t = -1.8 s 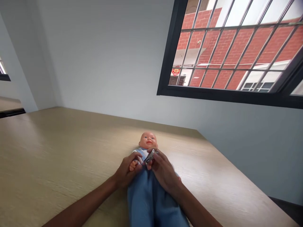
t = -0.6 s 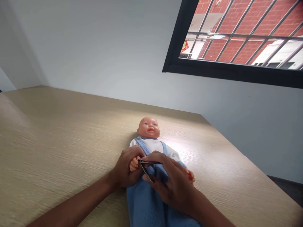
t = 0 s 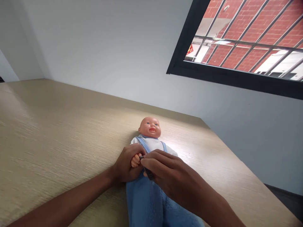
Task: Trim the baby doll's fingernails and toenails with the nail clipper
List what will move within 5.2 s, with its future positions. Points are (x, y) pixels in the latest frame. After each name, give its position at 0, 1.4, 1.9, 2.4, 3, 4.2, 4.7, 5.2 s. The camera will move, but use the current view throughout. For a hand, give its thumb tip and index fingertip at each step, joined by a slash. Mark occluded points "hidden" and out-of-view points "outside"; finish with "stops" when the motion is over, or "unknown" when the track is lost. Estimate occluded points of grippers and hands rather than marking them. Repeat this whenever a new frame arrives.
metal nail clipper: (146, 165) (152, 168) (150, 171) (139, 168) (153, 163) (141, 167) (144, 174) (146, 169)
left hand: (147, 162)/(144, 162) (145, 161)/(143, 163) (145, 161)/(144, 163) (145, 160)/(143, 163) (145, 152)/(145, 157) (145, 152)/(143, 156) (146, 153)/(143, 155) (144, 155)/(143, 157)
right hand: (152, 169)/(144, 173) (154, 175)/(147, 166) (153, 171)/(143, 168) (153, 181)/(138, 176) (153, 171)/(151, 157) (152, 178)/(142, 178) (148, 177)/(143, 175) (147, 170)/(145, 167)

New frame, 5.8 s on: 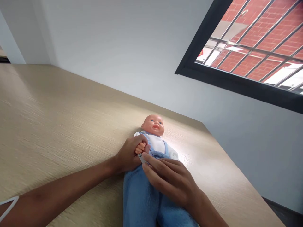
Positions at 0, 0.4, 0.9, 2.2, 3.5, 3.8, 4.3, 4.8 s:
metal nail clipper: (143, 160) (165, 149) (241, 162) (214, 189) (193, 184) (191, 182) (194, 183) (209, 189)
baby doll in blue overalls: (149, 172) (151, 172) (162, 171) (172, 172) (159, 170) (158, 171) (157, 172) (160, 170)
left hand: (149, 146)/(146, 149) (145, 153)/(143, 154) (138, 176)/(141, 168) (202, 175)/(196, 177) (183, 174)/(187, 175) (183, 172)/(186, 175) (182, 172)/(186, 176) (197, 174)/(191, 178)
right hand: (153, 170)/(144, 169) (167, 156)/(172, 152) (236, 164)/(236, 159) (209, 191)/(214, 187) (190, 183)/(190, 190) (189, 181)/(190, 192) (191, 180)/(197, 188) (199, 189)/(208, 189)

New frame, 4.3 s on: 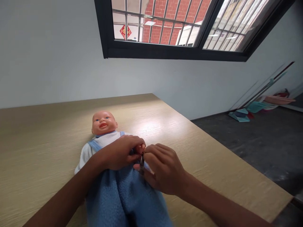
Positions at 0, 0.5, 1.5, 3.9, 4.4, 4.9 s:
metal nail clipper: (142, 163) (152, 159) (152, 158) (135, 152) (164, 139) (160, 176)
baby doll in blue overalls: (115, 175) (114, 173) (114, 173) hidden (114, 171) (114, 168)
left hand: (139, 155)/(141, 157) (146, 150)/(144, 156) (146, 152)/(144, 157) unknown
right hand: (139, 162)/(146, 166) (145, 166)/(152, 160) (145, 162)/(151, 160) (143, 161)/(133, 165) (157, 140)/(161, 139) (155, 187)/(156, 177)

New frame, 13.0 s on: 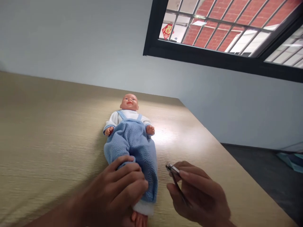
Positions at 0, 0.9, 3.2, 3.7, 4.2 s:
left hand: (149, 216)/(146, 192) (148, 199)/(137, 198) (156, 207)/(155, 209) (155, 206)/(158, 206) (154, 205)/(154, 210)

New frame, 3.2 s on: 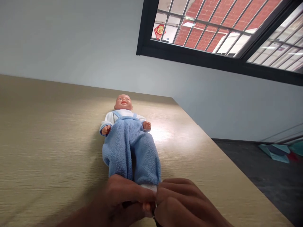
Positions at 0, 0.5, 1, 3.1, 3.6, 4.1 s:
metal nail clipper: (156, 214) (152, 215) (150, 213) hidden (149, 202) (152, 197)
left hand: (154, 208)/(153, 210) (153, 208)/(156, 206) (152, 207)/(152, 211) (150, 204)/(151, 202) (150, 206)/(143, 200) (149, 206)/(143, 201)

